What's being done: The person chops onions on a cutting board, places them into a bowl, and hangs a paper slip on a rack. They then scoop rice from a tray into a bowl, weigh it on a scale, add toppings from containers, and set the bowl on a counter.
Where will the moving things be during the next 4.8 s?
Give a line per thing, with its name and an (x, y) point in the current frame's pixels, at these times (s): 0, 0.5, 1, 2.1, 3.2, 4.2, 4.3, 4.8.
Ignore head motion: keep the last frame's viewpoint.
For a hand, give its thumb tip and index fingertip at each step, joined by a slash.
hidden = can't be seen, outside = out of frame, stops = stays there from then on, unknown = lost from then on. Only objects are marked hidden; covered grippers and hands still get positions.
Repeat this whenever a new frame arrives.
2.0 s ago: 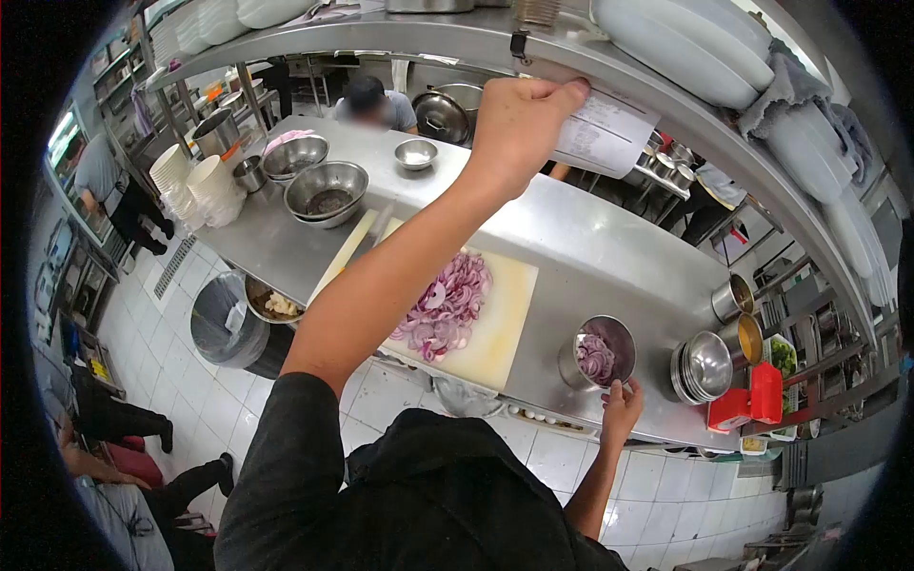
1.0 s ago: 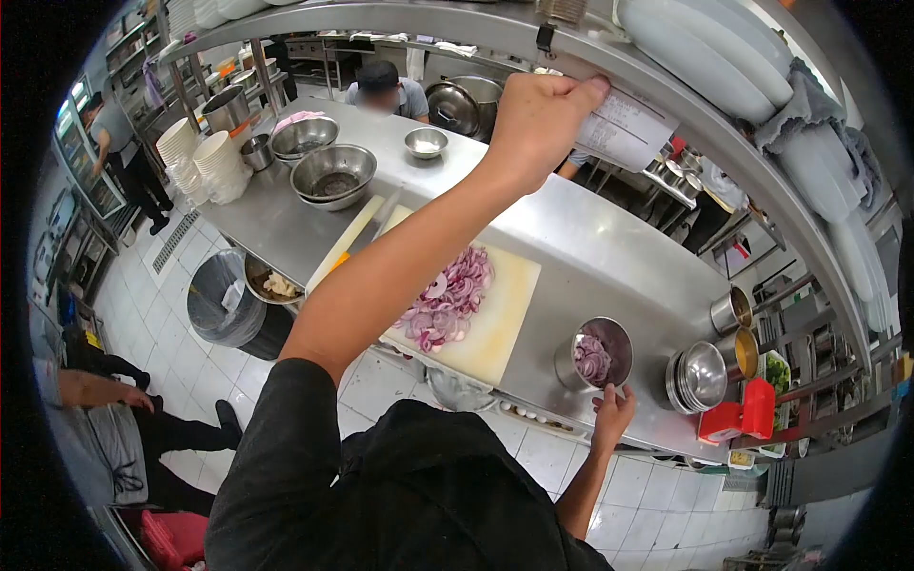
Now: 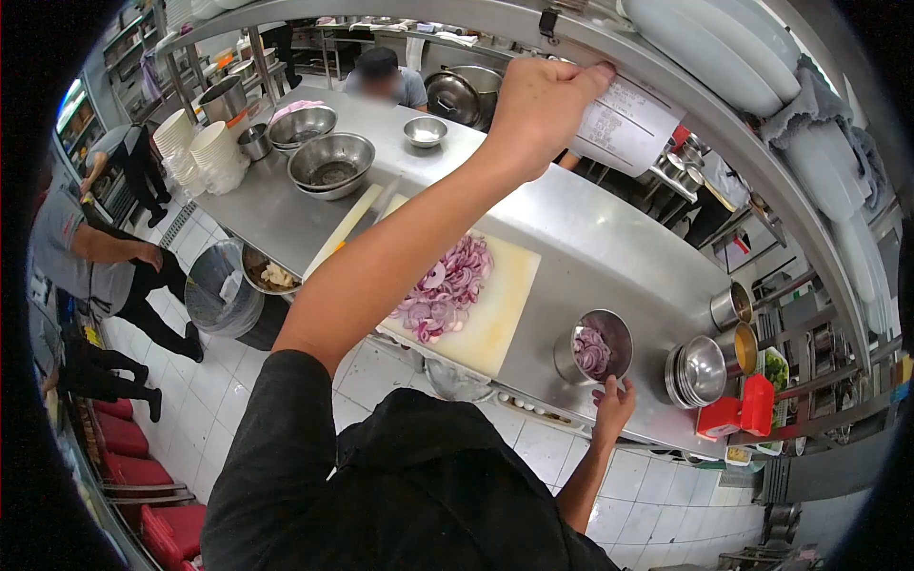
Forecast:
white paper order slip: (623, 126) (624, 128) (625, 126) (625, 128) (679, 134) hidden hidden hidden
steel pot of sliced onions: (596, 347) (594, 347) (566, 329) (556, 330) stops
left hand: (608, 75)/(609, 99) (611, 76)/(610, 92) (612, 74)/(613, 96) (612, 72)/(612, 87) (693, 175)/(670, 163) (603, 81)/(574, 64) (636, 134)/(589, 96) (792, 502)/(810, 480)
right hand: (613, 378)/(622, 377) (613, 378)/(623, 376) (579, 363)/(594, 361) (517, 505)/(522, 506) (517, 568)/(522, 566) (515, 534)/(520, 535) (515, 543)/(516, 545) (624, 568)/(618, 569)

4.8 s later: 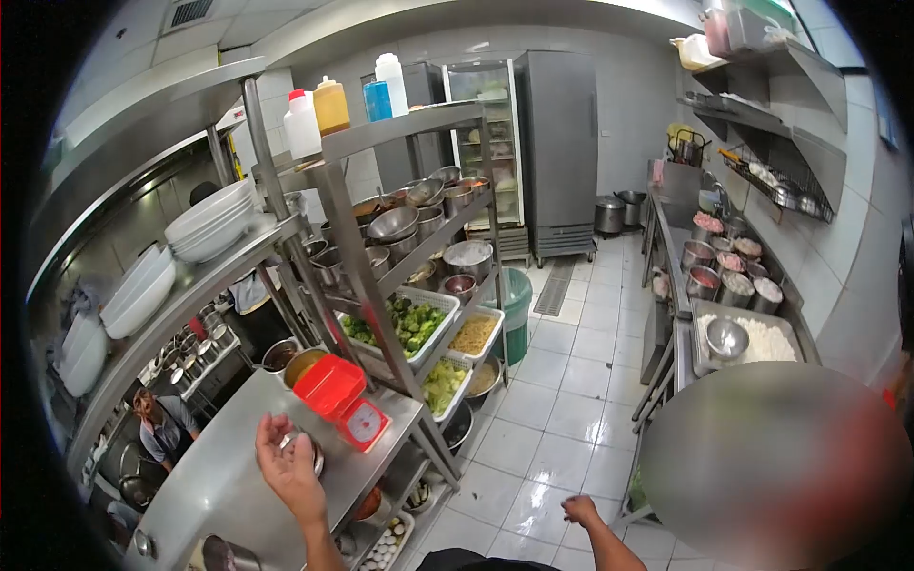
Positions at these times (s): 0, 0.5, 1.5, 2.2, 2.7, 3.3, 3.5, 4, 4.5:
roast chicken piece: hidden hidden (425, 109) (425, 109) (423, 110) (424, 107) (425, 105) (425, 96) (424, 88)
left hand: (300, 440)/(268, 414) (359, 310)/(331, 298) (363, 253)/(345, 253) (360, 258)/(341, 259) (360, 258)/(340, 261) (358, 262)/(338, 264) (359, 258)/(340, 259) (363, 255)/(346, 252) (336, 338)/(321, 344)
right hand: (561, 505)/(564, 509) (499, 263)/(502, 255) (441, 109)/(426, 104) (439, 97)/(432, 97) (444, 110)/(421, 108) (441, 113)/(431, 111) (440, 107)/(434, 101) (426, 103)/(421, 99) (439, 91)/(432, 87)

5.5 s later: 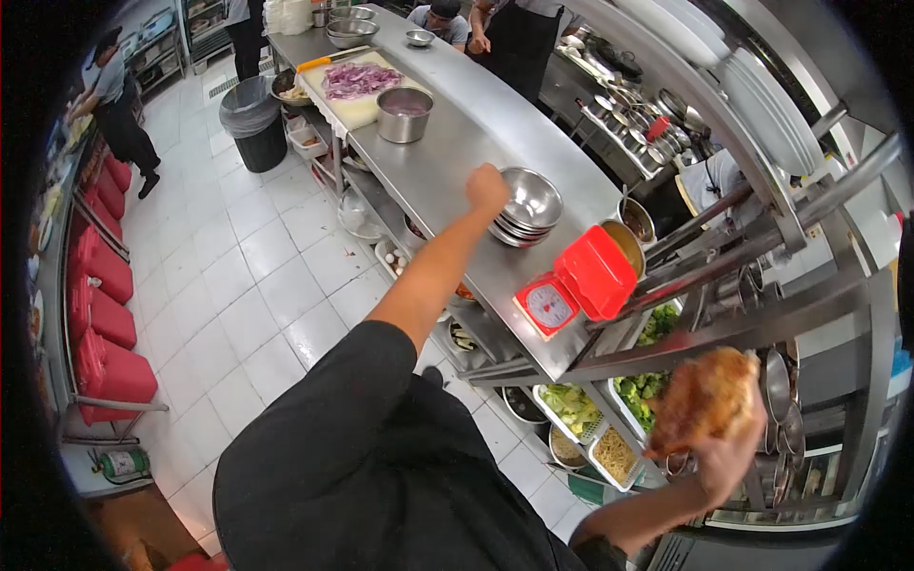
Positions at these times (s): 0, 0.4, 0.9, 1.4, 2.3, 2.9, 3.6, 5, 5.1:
roast chicken piece: (704, 404) (575, 184) (551, 133) (522, 123) (564, 166) (569, 175) (569, 175) hidden hidden
steel mixing bowl: (528, 198) (522, 194) (530, 195) (526, 136) (559, 166) (569, 173) (569, 173) hidden hidden
left hand: (498, 183)/(493, 179) (499, 174)/(496, 173) (515, 155)/(515, 152) (505, 114)/(504, 112) (522, 176)/(533, 171) (525, 152)/(530, 153) outside outside outside
right hand: (694, 422)/(724, 359) (561, 186)/(585, 161) (532, 122)/(561, 117) (531, 139)/(537, 110) (516, 272)/(520, 276) (314, 428)/(320, 429) outside outside outside

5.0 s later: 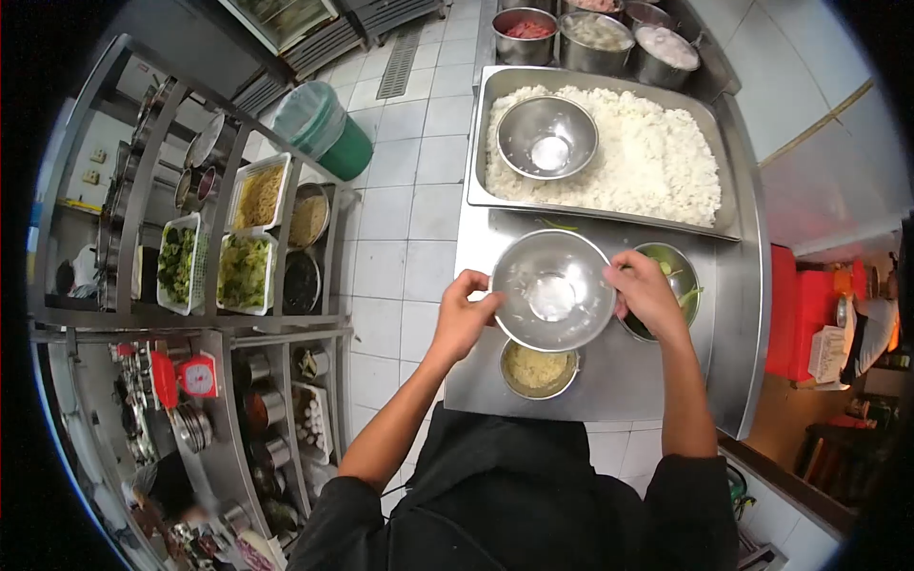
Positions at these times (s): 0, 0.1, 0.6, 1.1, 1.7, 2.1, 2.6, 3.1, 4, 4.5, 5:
steel mixing bowl with rice specks: (553, 290) (527, 282) (517, 270) stops
steel bowl for rice: (547, 137) (547, 137) (548, 132) (434, 158) (477, 110) (548, 118) (553, 129) (561, 126) (542, 131) (553, 138) (556, 135)
white plastic rice paddle: hidden hidden hidden hidden hidden (698, 136) (677, 157) (646, 151) (562, 126) (663, 106) (588, 123)
left hand: (500, 294)/(493, 286) (476, 296)/(468, 292) (456, 294)/(445, 292) (401, 193)/(390, 200) (444, 132)/(432, 133) (524, 112)/(518, 97) (545, 117)/(538, 107) (554, 115)/(549, 115) (539, 128)/(535, 124) (531, 134)/(523, 128) (529, 137)/(523, 134)
right hand: (612, 275)/(613, 272) (598, 246)/(599, 243) (588, 138)/(592, 131) (529, 136)/(541, 140) (547, 133)/(551, 139) (712, 164)/(717, 151) (693, 163)/(697, 174) (658, 155)/(665, 169) (583, 155)/(578, 155) (684, 123)/(684, 122) (611, 143)/(606, 135)

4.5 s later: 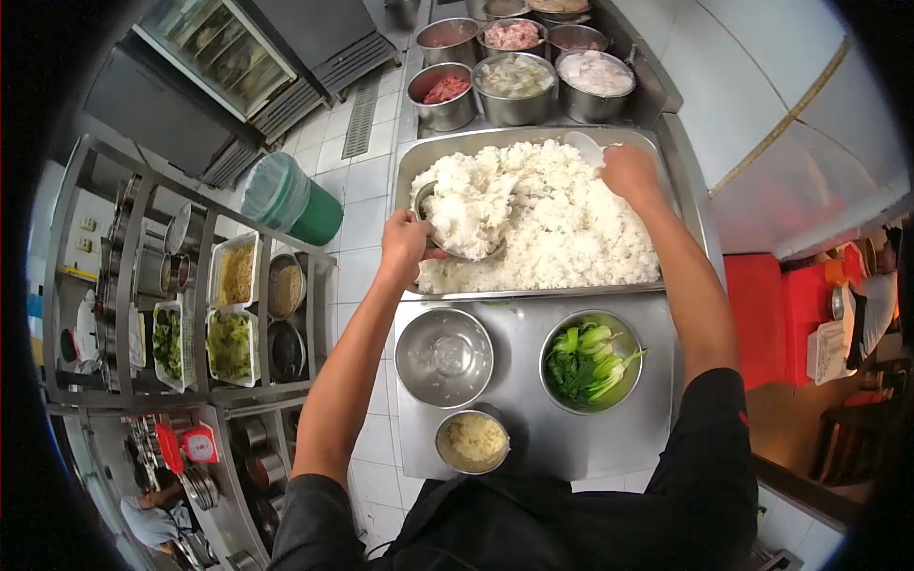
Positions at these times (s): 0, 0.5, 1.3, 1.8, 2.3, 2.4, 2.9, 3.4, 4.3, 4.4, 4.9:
steel bowl for rice: (461, 220) (462, 216) (461, 217) (462, 213) (447, 231) (444, 235) (377, 265) (200, 437) (156, 454) (157, 453) (164, 448)
white plastic rice paddle: (587, 150) (496, 195) (456, 190) (503, 169) (429, 218) (417, 203) (444, 164) (167, 376) (133, 423) (135, 423) (147, 426)
left hand: (432, 226)/(423, 221) (432, 228)/(426, 225) (431, 231)/(419, 230) (426, 240)/(409, 240) (417, 252)/(401, 252) (410, 256)/(394, 257) (344, 298)/(335, 293) (198, 456)/(198, 453) (162, 472)/(161, 470) (164, 471)/(163, 469) (168, 467)/(169, 464)
right hand: (612, 165)/(613, 163) (522, 213)/(518, 204) (513, 208)/(492, 192) (547, 234)/(539, 200) (496, 235)/(472, 210) (508, 222)/(474, 189) (474, 224)/(471, 207) (203, 415)/(206, 403) (146, 431)/(150, 427) (148, 431)/(153, 428) (164, 439)/(164, 431)

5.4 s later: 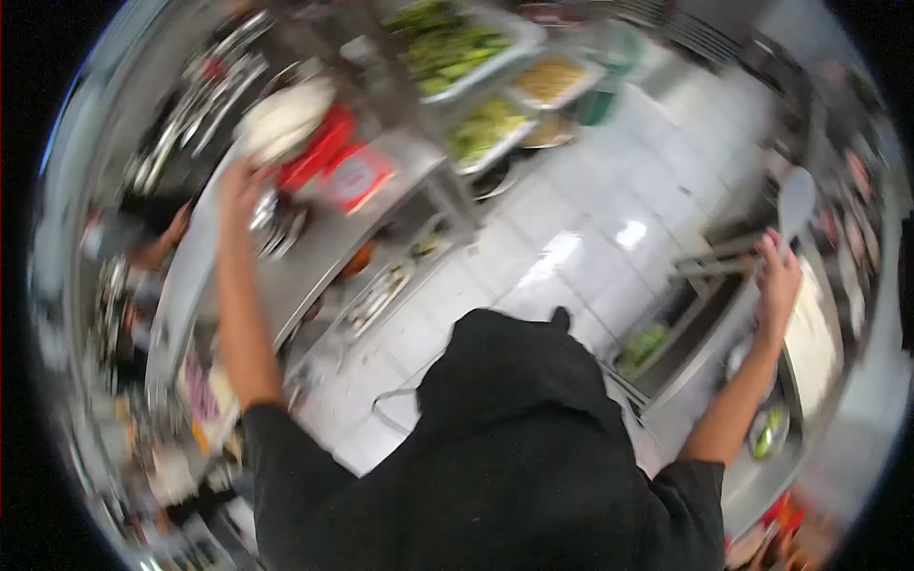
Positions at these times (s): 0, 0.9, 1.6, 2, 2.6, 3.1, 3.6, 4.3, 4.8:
steel bowl for rice: (286, 121) (450, 93) (498, 27) (510, 15) (502, 0) outside outside outside outside
left hand: (267, 168)/(258, 159) (383, 141)/(372, 132) (452, 59)/(433, 61) (477, 48)/(458, 50) (463, 30)/(441, 36) (432, 10)/(413, 13) outside outside/(428, 3) outside
right hand: (770, 236)/(768, 229) (768, 21)/(766, 25) outside outside outside outside outside outside outside

